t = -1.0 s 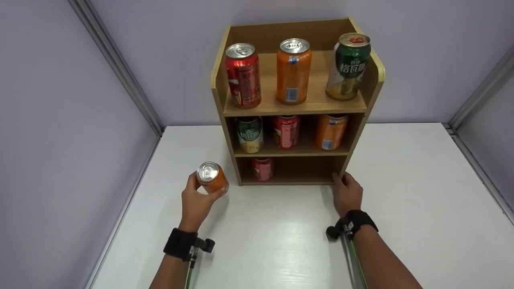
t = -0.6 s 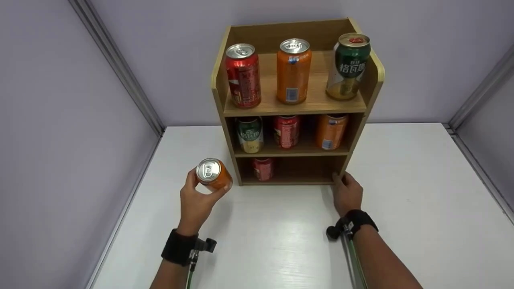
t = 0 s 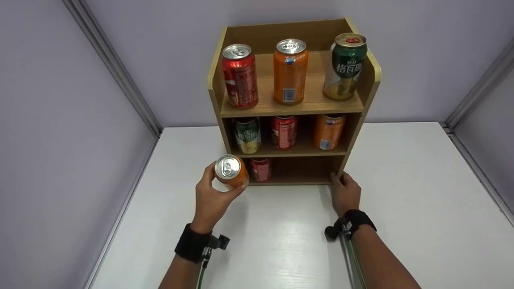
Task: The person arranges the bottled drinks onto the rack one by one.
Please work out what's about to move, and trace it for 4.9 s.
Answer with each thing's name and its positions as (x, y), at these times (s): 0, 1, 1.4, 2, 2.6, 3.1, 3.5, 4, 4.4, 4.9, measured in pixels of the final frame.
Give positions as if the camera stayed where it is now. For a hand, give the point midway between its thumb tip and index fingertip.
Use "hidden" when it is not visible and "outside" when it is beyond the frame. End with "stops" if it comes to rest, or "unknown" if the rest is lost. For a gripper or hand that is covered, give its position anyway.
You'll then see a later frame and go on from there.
orange soda can: (232, 172) (295, 178) (305, 177) (306, 171) (306, 167) (306, 166) (305, 165) (306, 164) (305, 165) (303, 168)
left hand: (237, 171) (296, 178) (305, 177) (307, 173) (307, 164) (306, 159) (305, 159) (304, 159) (304, 161) (301, 166)

